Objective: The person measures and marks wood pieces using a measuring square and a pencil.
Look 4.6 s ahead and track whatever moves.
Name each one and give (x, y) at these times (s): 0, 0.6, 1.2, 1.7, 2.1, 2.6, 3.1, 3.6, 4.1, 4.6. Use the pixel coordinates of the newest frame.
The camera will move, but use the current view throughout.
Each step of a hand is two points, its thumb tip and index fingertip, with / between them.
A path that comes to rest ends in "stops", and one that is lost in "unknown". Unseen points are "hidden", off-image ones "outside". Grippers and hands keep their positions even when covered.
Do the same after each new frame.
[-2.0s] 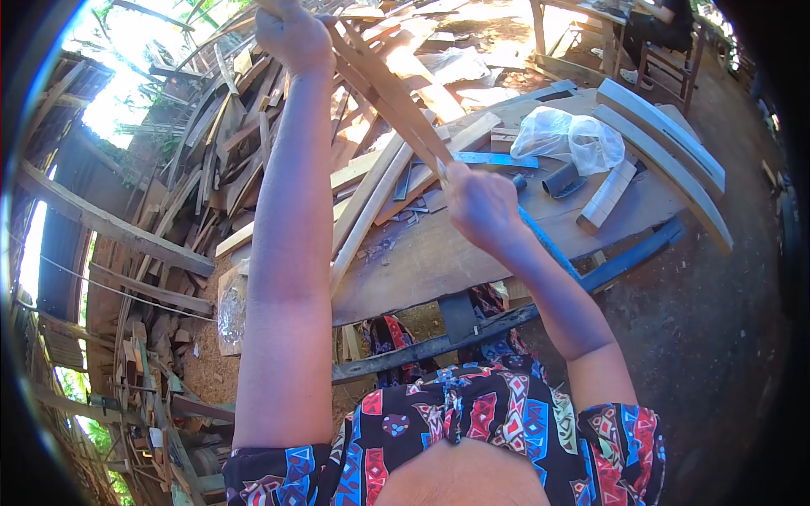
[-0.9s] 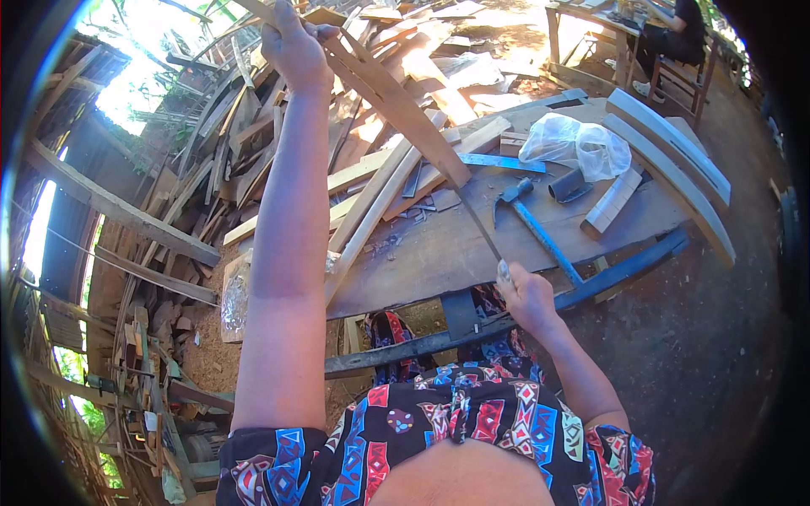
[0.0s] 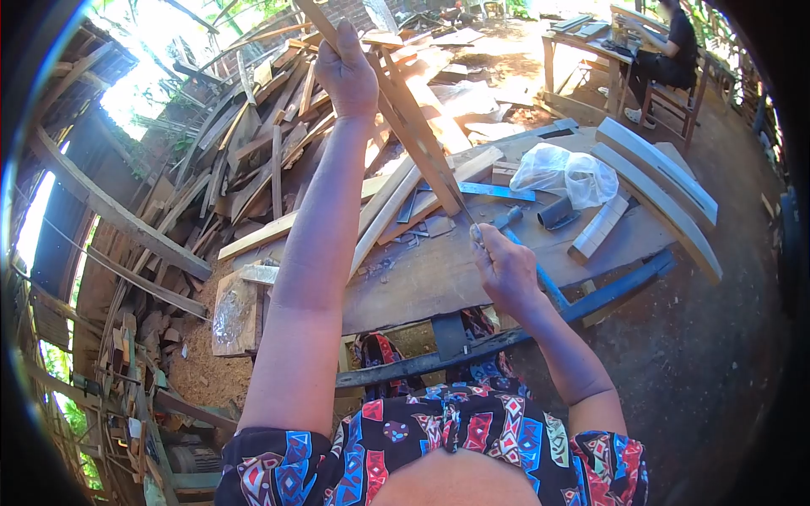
long curved slotted wood piece: (391, 95) (392, 93) (422, 103) (424, 101) (417, 101) (412, 104) (418, 102) (406, 106) stops
flat metal file with wrapped handle: (463, 211) (462, 212) (433, 151) (451, 172) (452, 182) (436, 157) (430, 138) (435, 157) (446, 185) (437, 183)
left hand: (342, 25)/(358, 50) (345, 26)/(362, 55) (391, 18)/(397, 47) (397, 12)/(395, 36) (383, 11)/(385, 37) (375, 13)/(381, 37) (385, 14)/(382, 41) (370, 16)/(377, 41) (358, 19)/(362, 42) (356, 19)/(359, 40)
right hand: (476, 244)/(481, 241) (476, 251)/(483, 250) (442, 174)/(448, 174) (462, 204)/(471, 204) (463, 222)/(474, 224) (445, 183)/(454, 184) (436, 159)/(445, 160) (446, 183)/(455, 186) (466, 232)/(473, 235) (452, 226)/(464, 229)

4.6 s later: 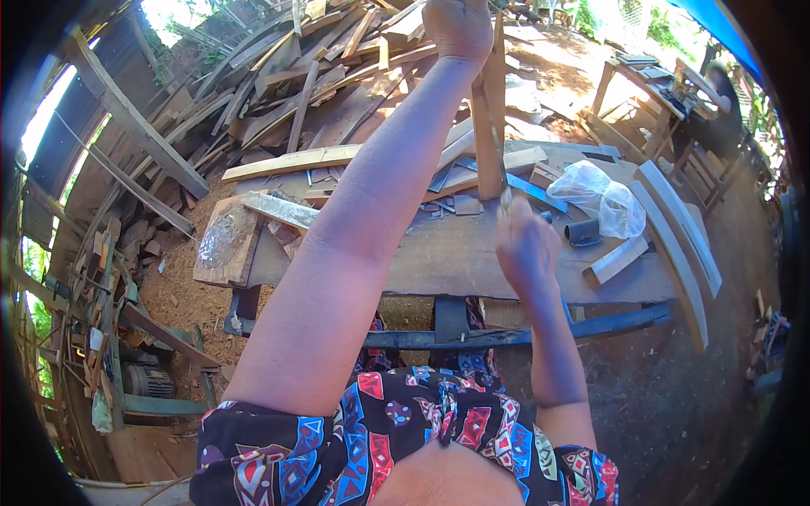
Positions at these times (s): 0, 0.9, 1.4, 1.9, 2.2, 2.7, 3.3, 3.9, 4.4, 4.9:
long curved slotted wood piece: (491, 78) (493, 80) (484, 81) (487, 85) (483, 85) (489, 85) (484, 86) (487, 91) stops
flat metal file with wrapped handle: (500, 164) (498, 135) (503, 168) (497, 139) (500, 150) (506, 161) (505, 167) (509, 175) (508, 181) (500, 156)
left hand: outside outside/(487, 10) outside/(462, 5) (503, 7)/(477, 13) (495, 3)/(473, 14) (499, 6)/(472, 13) (491, 4)/(465, 12) (496, 5)/(470, 15) (498, 6)/(481, 13) (500, 5)/(485, 13)
right hand: (503, 212)/(512, 220) (503, 169)/(511, 176) (509, 220)/(515, 225) (504, 184)/(510, 189) (508, 199)/(516, 202) (510, 213)/(517, 219) (510, 219)/(518, 225) (513, 228)/(519, 234) (511, 231)/(519, 234) (504, 192)/(511, 195)

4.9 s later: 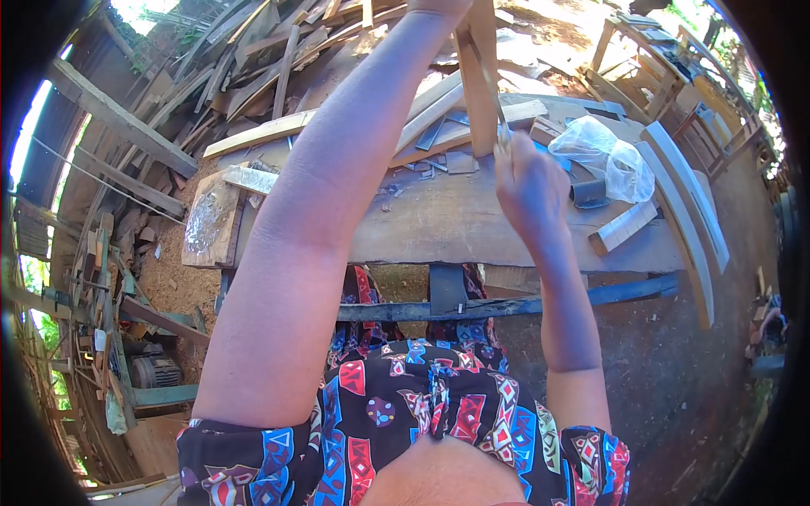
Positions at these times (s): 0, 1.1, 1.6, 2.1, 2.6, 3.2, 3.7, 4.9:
long curved slotted wood piece: (476, 38) (474, 34) (493, 33) (478, 34) (460, 23) (455, 16) (471, 14) (321, 236)
flat metal file with wrapped handle: (496, 108) (488, 100) (500, 88) (498, 99) (496, 116) (495, 132) (510, 169) (505, 207)
left hand: outside outside outside outside outside outside outside (266, 235)/(290, 232)
right hand: (502, 150)/(510, 153) (495, 145)/(504, 147) (505, 126)/(511, 130) (505, 139)/(514, 145) (509, 170)/(513, 171) (509, 168)/(513, 173) (521, 211)/(527, 213) (501, 252)/(494, 254)

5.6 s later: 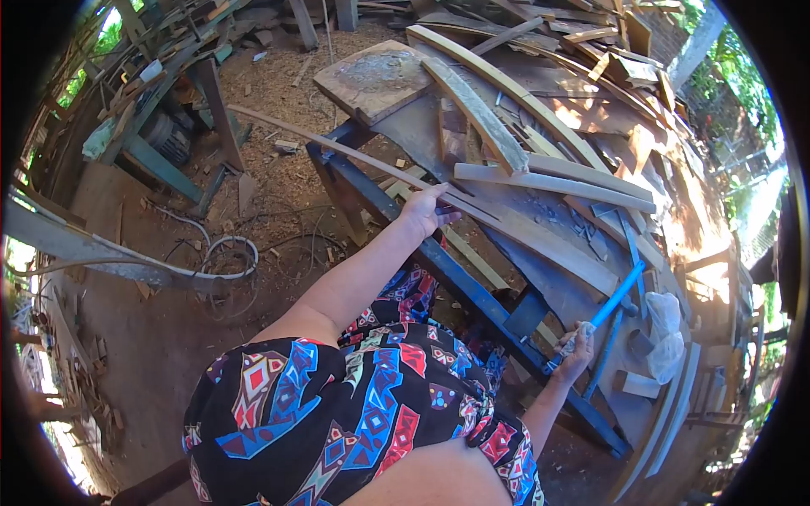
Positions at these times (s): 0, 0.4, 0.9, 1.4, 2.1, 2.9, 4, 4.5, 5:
long curved slotted wood piece: (466, 206) (471, 204) (487, 212) (486, 210) (491, 207) (481, 205) (523, 127) (680, 141) (707, 165)
flat metal file with wrapped handle: (610, 304) (611, 304) (609, 305) (608, 307) (610, 306) (608, 306) (610, 306) (611, 306) (629, 310)
left hand: (443, 183)/(449, 186) (439, 194)/(447, 201) (470, 228)/(480, 206) (468, 217)/(482, 192) (466, 215)/(480, 191) (448, 192)/(451, 207) (490, 89)/(491, 92) (709, 31)/(704, 35) unknown
right hand: (584, 328)/(577, 323) (585, 328)/(580, 323) (587, 327)/(579, 322) (586, 328)/(579, 323) (587, 327)/(579, 323) (586, 327)/(578, 323) (587, 327)/(579, 323) (587, 328)/(579, 324) (599, 335)/(599, 328)

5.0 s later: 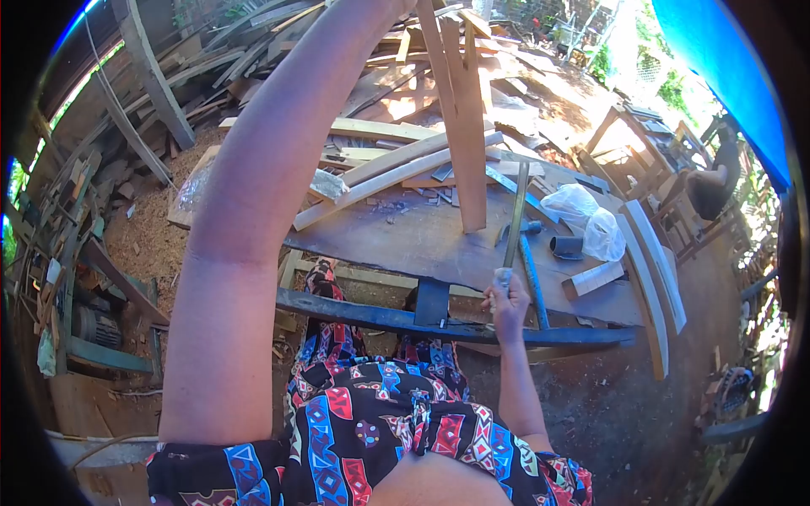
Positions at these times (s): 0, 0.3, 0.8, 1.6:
long curved slotted wood piece: (452, 63) (482, 72) (501, 73) (541, 80)
flat metal file with wrapped handle: (514, 234) (513, 197) (512, 204) (527, 148)
right hand: (500, 275)/(498, 269) (512, 263)/(512, 249) (505, 277)/(512, 261) (519, 180)/(524, 185)

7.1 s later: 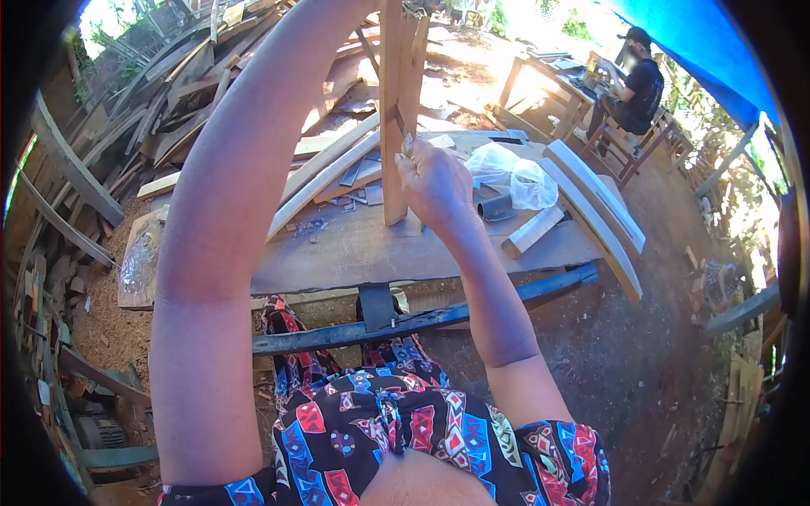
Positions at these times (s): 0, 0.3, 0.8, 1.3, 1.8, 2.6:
long curved slotted wood piece: hidden (397, 45) (408, 49) (398, 58) (394, 58) (397, 64)
flat metal file with wrapped handle: hidden (399, 122) (420, 149) (413, 142) (411, 148) (420, 159)

